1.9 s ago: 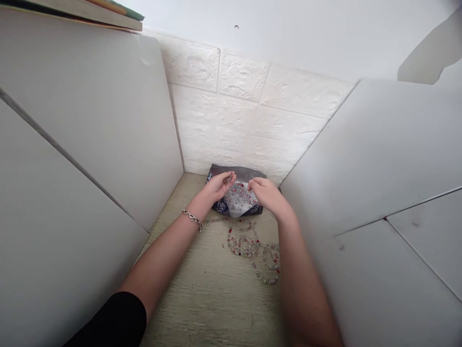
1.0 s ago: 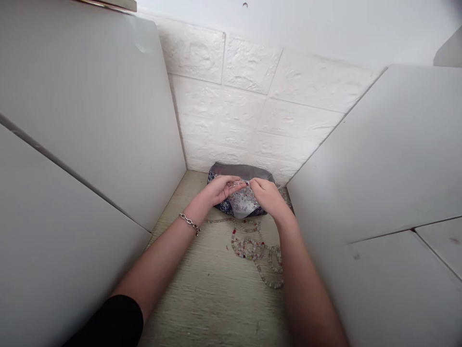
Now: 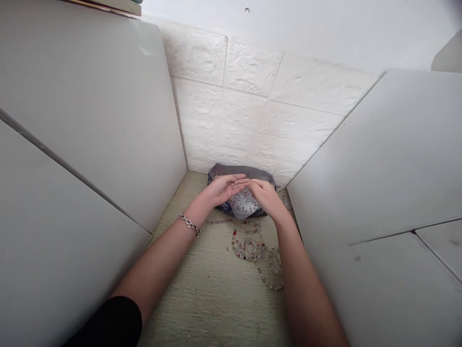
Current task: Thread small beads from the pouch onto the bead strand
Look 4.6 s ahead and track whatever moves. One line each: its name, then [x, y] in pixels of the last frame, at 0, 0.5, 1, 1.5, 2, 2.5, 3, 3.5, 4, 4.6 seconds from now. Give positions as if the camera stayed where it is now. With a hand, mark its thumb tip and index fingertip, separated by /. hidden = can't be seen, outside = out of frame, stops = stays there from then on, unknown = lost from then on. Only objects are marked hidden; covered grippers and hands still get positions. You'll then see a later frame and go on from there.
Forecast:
thin bead strand: [248, 185] [247, 185] [248, 185] [249, 184] [249, 177] stops
left hand: [239, 181]/[245, 176] [239, 171]/[238, 183] [244, 175]/[239, 184] [246, 178]/[249, 183] [249, 175]/[246, 182] [250, 174]/[253, 179] [253, 174]/[253, 180] [253, 174]/[255, 178] [253, 174]/[257, 176] [253, 174]/[253, 179]
right hand: [251, 184]/[246, 192] [250, 185]/[257, 192] [251, 185]/[260, 190] [251, 185]/[261, 190] [254, 181]/[255, 192] stops

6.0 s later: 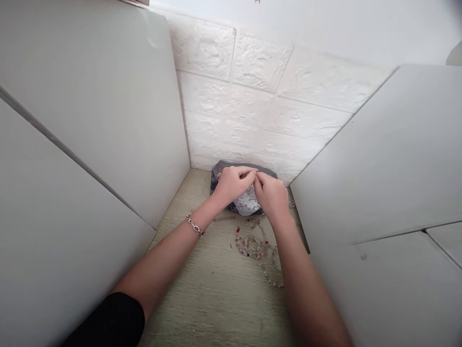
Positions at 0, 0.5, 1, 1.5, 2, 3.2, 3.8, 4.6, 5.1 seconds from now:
left hand: [254, 175]/[260, 179] [250, 172]/[247, 186] [249, 173]/[247, 181] [248, 169]/[253, 173] [250, 173]/[252, 173] [252, 173]/[255, 173] stops
right hand: [255, 176]/[252, 182] [250, 178]/[250, 177] [255, 176]/[252, 179] [266, 170]/[264, 175] [262, 174]/[257, 175] [258, 174]/[254, 176] [255, 176]/[249, 175] [267, 170]/[264, 173] [262, 173]/[258, 175]

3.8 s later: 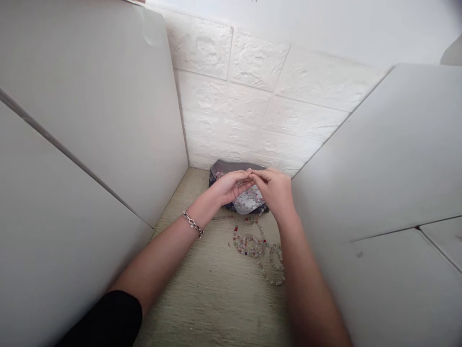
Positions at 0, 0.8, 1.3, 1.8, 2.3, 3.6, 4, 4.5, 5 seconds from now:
thin bead strand: [251, 173] [262, 174] [257, 171] [255, 171] [256, 170] [253, 170] [253, 171] [255, 169] [260, 168]
right hand: [253, 175]/[247, 174] [264, 169]/[262, 172] [259, 172]/[256, 174] [259, 172]/[255, 174] [259, 171]/[254, 173] [255, 172]/[252, 174] [254, 173]/[252, 174] [257, 171]/[255, 173] [262, 170]/[261, 171]

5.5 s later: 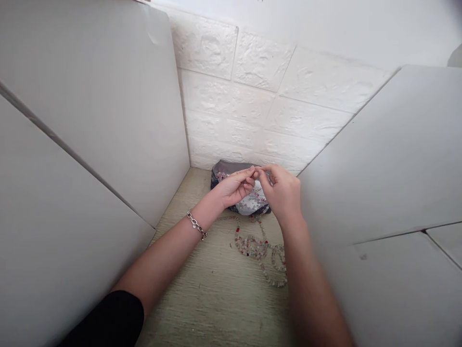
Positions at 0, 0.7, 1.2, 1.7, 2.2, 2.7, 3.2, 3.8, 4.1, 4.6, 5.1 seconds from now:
thin bead strand: [258, 170] [257, 170] [258, 170] [258, 170] [257, 171] [256, 173] [257, 180] [259, 174] [258, 172] stops
left hand: [255, 171]/[257, 171] [254, 169]/[257, 172] [255, 170]/[257, 173] [255, 170]/[257, 173] [255, 169]/[258, 173] [257, 173]/[258, 179] [256, 172]/[252, 182] [250, 178]/[256, 172] stops
right hand: [261, 172]/[258, 172] [261, 172]/[257, 172] [261, 173]/[258, 174] [261, 173]/[258, 173] [260, 173]/[258, 173] [260, 174]/[254, 173] [257, 180]/[257, 185] [261, 173]/[253, 173] stops

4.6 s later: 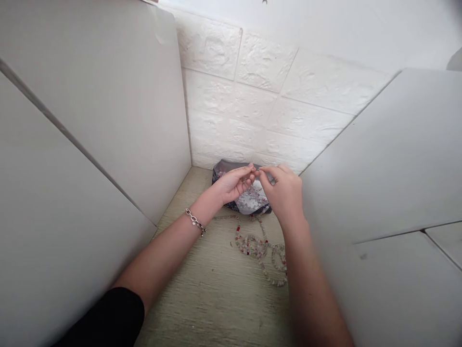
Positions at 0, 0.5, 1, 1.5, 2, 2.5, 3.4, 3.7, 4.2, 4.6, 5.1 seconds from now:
right hand: [262, 172]/[257, 172] [259, 173]/[255, 174] [257, 174]/[255, 179] [259, 174]/[256, 181] [258, 175]/[256, 182] [259, 175]/[257, 182] [258, 173]/[254, 177] [258, 174]/[253, 177] [260, 174]/[253, 172] [259, 177]/[251, 176] [261, 174]/[259, 179]

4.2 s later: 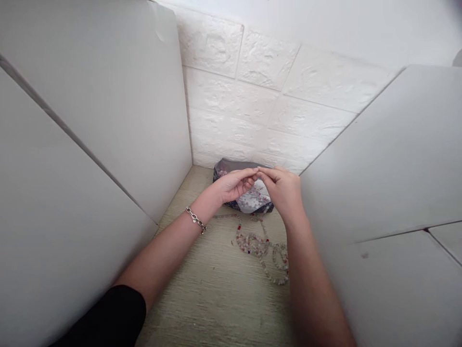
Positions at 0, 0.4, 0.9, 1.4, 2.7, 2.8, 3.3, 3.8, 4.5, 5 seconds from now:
thin bead strand: [258, 172] [256, 174] [259, 173] [288, 173] [260, 171] [260, 171] [259, 170] [256, 172] [260, 172] [262, 171]
right hand: [261, 173]/[254, 171] [260, 176]/[252, 175] [262, 173]/[260, 178] [305, 155]/[302, 161] [263, 173]/[261, 173] [263, 173]/[260, 173] [260, 174]/[259, 175] [259, 174]/[254, 175] [264, 173]/[261, 178] [265, 173]/[258, 173]

